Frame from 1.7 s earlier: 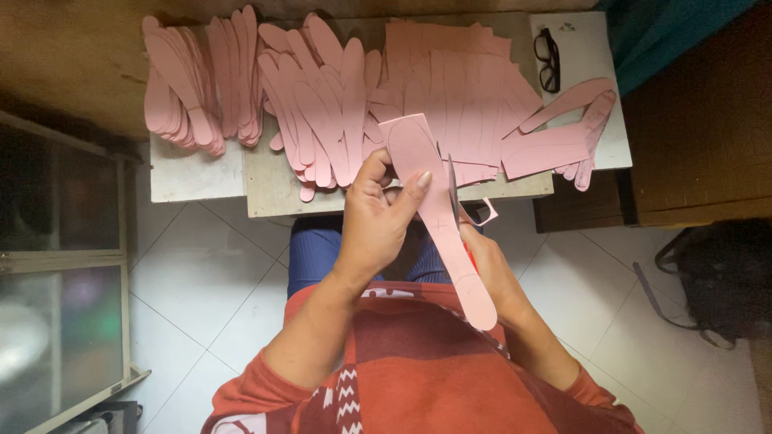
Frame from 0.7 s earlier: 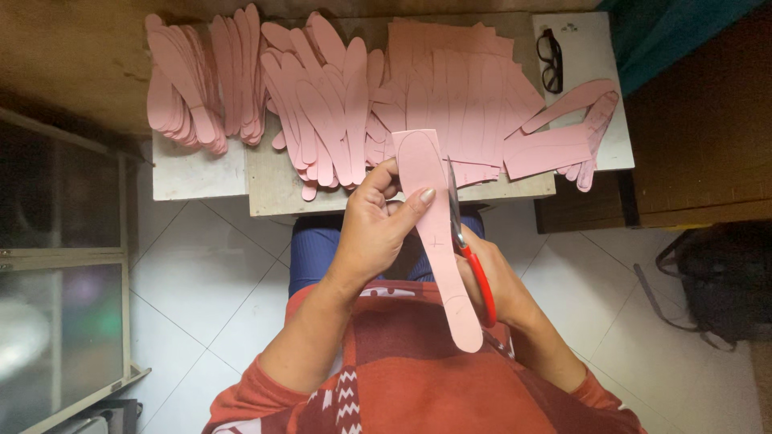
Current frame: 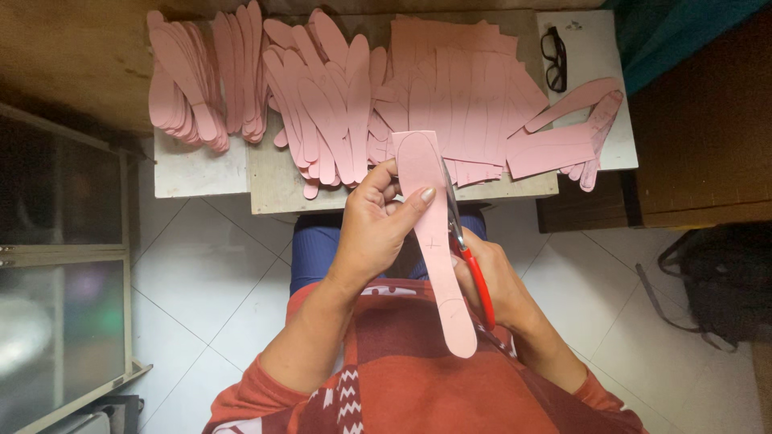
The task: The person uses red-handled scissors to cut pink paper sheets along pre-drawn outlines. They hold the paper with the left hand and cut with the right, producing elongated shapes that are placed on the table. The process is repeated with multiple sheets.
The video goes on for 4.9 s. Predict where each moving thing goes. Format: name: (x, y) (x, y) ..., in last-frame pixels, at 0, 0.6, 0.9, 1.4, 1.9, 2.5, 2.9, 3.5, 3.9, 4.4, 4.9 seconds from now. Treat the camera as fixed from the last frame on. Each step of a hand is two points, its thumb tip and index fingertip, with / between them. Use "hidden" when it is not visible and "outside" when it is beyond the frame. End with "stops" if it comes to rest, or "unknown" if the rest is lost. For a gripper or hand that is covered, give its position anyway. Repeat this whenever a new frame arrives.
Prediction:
red-handled scissors: (462, 245) (462, 246) (461, 246) (458, 245) (459, 243) (465, 236) (463, 236) (467, 227) (469, 228) (469, 231) (473, 238)
pink paper insole piece: (434, 241) (434, 245) (429, 246) (431, 245) (431, 240) (440, 264) (430, 261) (429, 271) (423, 273) (409, 278) (390, 274)
left hand: (427, 193)/(424, 168) (427, 195)/(423, 168) (423, 195)/(422, 169) (426, 193)/(422, 166) (422, 184)/(420, 163) (437, 191)/(435, 172) (431, 189)/(428, 170) (443, 196)/(444, 182) (443, 196)/(446, 181) (444, 209)/(450, 188) (440, 216)/(451, 195)
right hand: (452, 259)/(440, 239) (449, 256)/(438, 244) (450, 262)/(443, 247) (446, 256)/(438, 251) (446, 255)/(442, 255) (454, 247)/(440, 226) (453, 245)/(443, 249) (450, 236)/(432, 205) (459, 242)/(444, 234) (458, 247)/(443, 216) (462, 252)/(451, 243)

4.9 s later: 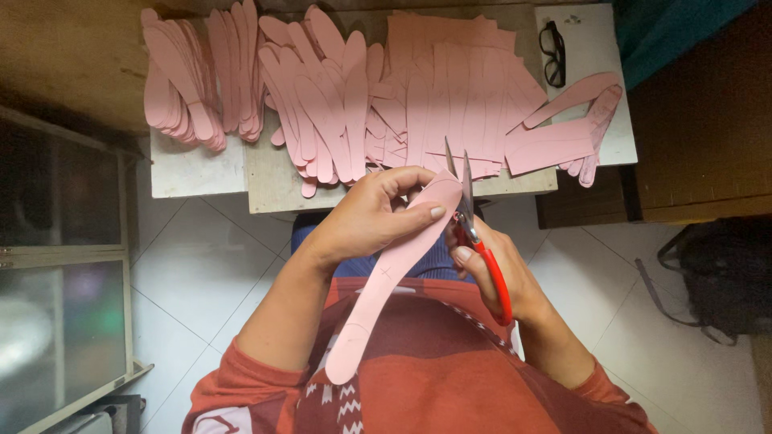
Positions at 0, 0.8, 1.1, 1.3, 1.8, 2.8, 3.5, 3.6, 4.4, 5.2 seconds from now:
red-handled scissors: (472, 235) (471, 217) (461, 219) (464, 220) (458, 227) (458, 233) (453, 233) (453, 230) (452, 244) (449, 239)
pink paper insole piece: (388, 272) (353, 169) (352, 183) (351, 186) (338, 155) (361, 123) (357, 120) (364, 119) (349, 124) (349, 124)
left hand: (439, 213)/(450, 192) (433, 194)/(438, 162) (437, 179)/(441, 171) (438, 186)/(446, 190) (425, 185)/(426, 176) (431, 193)/(420, 175) (422, 193)/(415, 169) (420, 193)/(413, 172) (427, 166)/(407, 127) (401, 173)/(384, 146)
right hand: (461, 250)/(450, 240) (458, 236)/(448, 245) (454, 231)/(432, 218) (464, 242)/(433, 207) (461, 246)/(447, 256) (453, 250)/(441, 249) (449, 244)/(460, 271) (449, 241)/(457, 268) (444, 269)/(472, 276) (442, 266)/(425, 250)

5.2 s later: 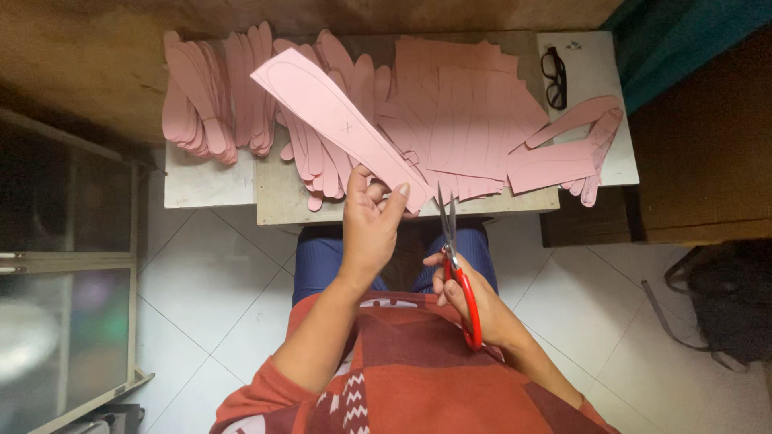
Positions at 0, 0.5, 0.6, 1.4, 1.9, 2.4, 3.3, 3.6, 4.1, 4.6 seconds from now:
red-handled scissors: (451, 254) (446, 264) (446, 265) (449, 269) (457, 271) (459, 271) (463, 271) (461, 272) (462, 278) (468, 283)
pink paper strip with drawn outline: (344, 124) (384, 128) (387, 128) (384, 127) (396, 141) (394, 139) (407, 159) (404, 159) (402, 177) (410, 183)
left hand: (404, 189)/(389, 163) (415, 207)/(409, 180) (414, 210)/(410, 180) (414, 210)/(410, 181) (424, 214)/(416, 183) (421, 216)/(415, 185) (424, 220)/(415, 188) (423, 218)/(414, 186) (413, 200)/(405, 176) (422, 208)/(416, 189)
right hand: (444, 281)/(427, 265) (441, 290)/(428, 277) (443, 293)/(428, 281) (445, 283)/(450, 306) (449, 286)/(449, 295) (449, 281)/(455, 291) (450, 277)/(425, 254) (446, 273)/(431, 259) (446, 282)/(439, 272) (445, 279)/(440, 266)

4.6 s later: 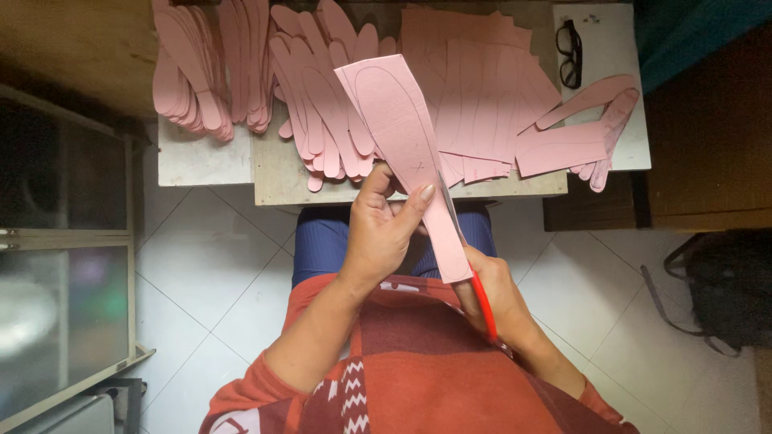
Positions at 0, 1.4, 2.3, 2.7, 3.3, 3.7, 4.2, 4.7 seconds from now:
red-handled scissors: (472, 269) (464, 254) (465, 256) (463, 259) (470, 256) (468, 255) (464, 249) (464, 247)
pink paper strip with drawn outline: (415, 165) (425, 194) (425, 196) (425, 207) (444, 235) (440, 231) (443, 249) (443, 248)
left hand: (427, 191)/(422, 171) (423, 197)/(418, 176) (424, 196)/(422, 173) (411, 176)/(405, 153) (436, 203)/(430, 178) (429, 200)/(425, 173) (431, 195)/(424, 170) (428, 192)/(421, 170)
right hand: (449, 265)/(443, 251) (440, 278)/(421, 227) (438, 275)/(426, 239) (446, 271)/(441, 259) (446, 269)/(437, 237) (451, 263)/(444, 263) (439, 261)/(437, 229) (444, 259)/(438, 248)

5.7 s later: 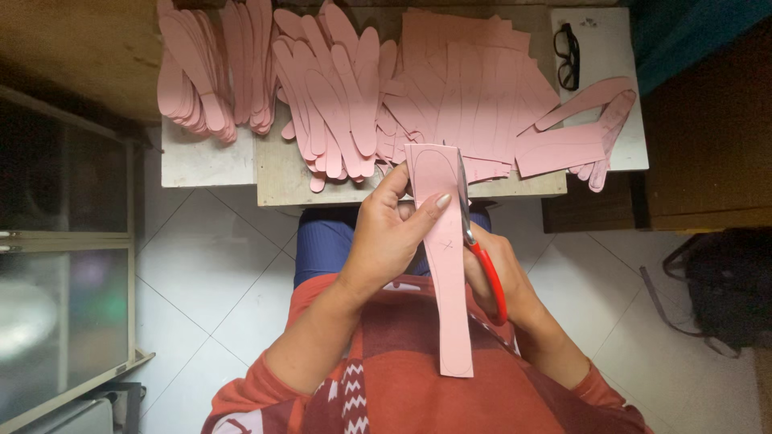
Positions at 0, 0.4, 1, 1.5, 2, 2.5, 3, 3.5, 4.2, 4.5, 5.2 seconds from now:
red-handled scissors: (470, 239) (467, 235) (473, 225) (476, 221) (480, 208) (469, 214) (467, 215) (464, 233) (462, 207) (471, 205) (471, 214)
pink paper strip with drawn outline: (446, 258) (434, 250) (443, 254) (434, 248) (438, 249) (406, 249) (404, 260) (361, 254) (363, 194) (368, 200) (345, 173)
left hand: (442, 199)/(440, 166) (430, 179)/(425, 162) (446, 184)/(442, 175) (442, 178)/(441, 169) (454, 177)/(456, 163) (437, 182)/(443, 167) (440, 191)/(445, 177) (416, 209)/(430, 194) (436, 178)/(432, 141) (439, 181)/(442, 150) (427, 182)/(435, 185)
right hand: (459, 246)/(446, 236) (459, 250)/(453, 258) (459, 237)/(441, 214) (468, 237)/(468, 249) (465, 224)/(449, 204) (462, 232)/(462, 241) (457, 232)/(445, 220) (463, 249)/(471, 266) (460, 225)/(433, 224) (480, 233)/(440, 208) (478, 235)/(459, 245)

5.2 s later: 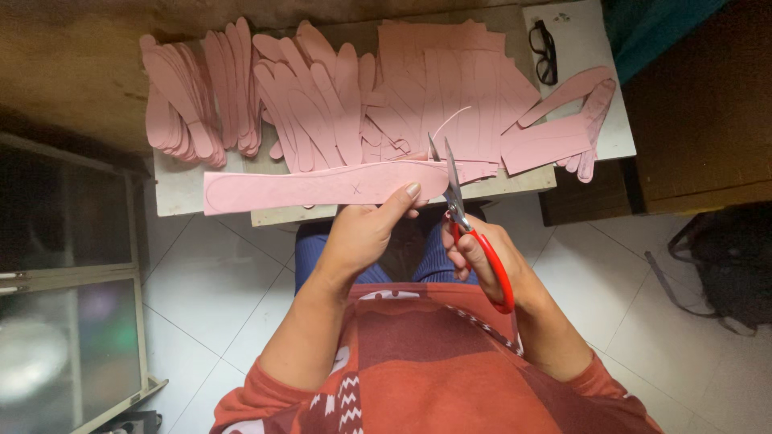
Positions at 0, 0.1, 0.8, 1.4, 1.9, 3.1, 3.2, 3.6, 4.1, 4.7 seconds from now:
red-handled scissors: (458, 217) (457, 218) (458, 236) (448, 222) (450, 224) (456, 233) (455, 231) (458, 235) stops
pink paper strip with drawn outline: (332, 188) (328, 181) (323, 130) (371, 101) (370, 104) (394, 127) (392, 127) (391, 128) (404, 149) (404, 153)
left hand: (413, 189)/(422, 191) (409, 190)/(419, 187) (394, 187)/(393, 183) (423, 187)/(417, 174) (423, 185)/(414, 164) (422, 190)/(416, 176) (421, 188)/(417, 174) (417, 187)/(411, 168) (423, 192)/(404, 155) (422, 195)/(405, 157)
right hand: (465, 237)/(450, 248) (462, 238)/(453, 253) (457, 250)/(474, 269) (445, 237)/(427, 233) (447, 239)/(449, 255) (445, 242)/(443, 249) (448, 243)/(442, 248) (451, 242)/(460, 267) (449, 253)/(441, 235) (451, 247)/(449, 257)

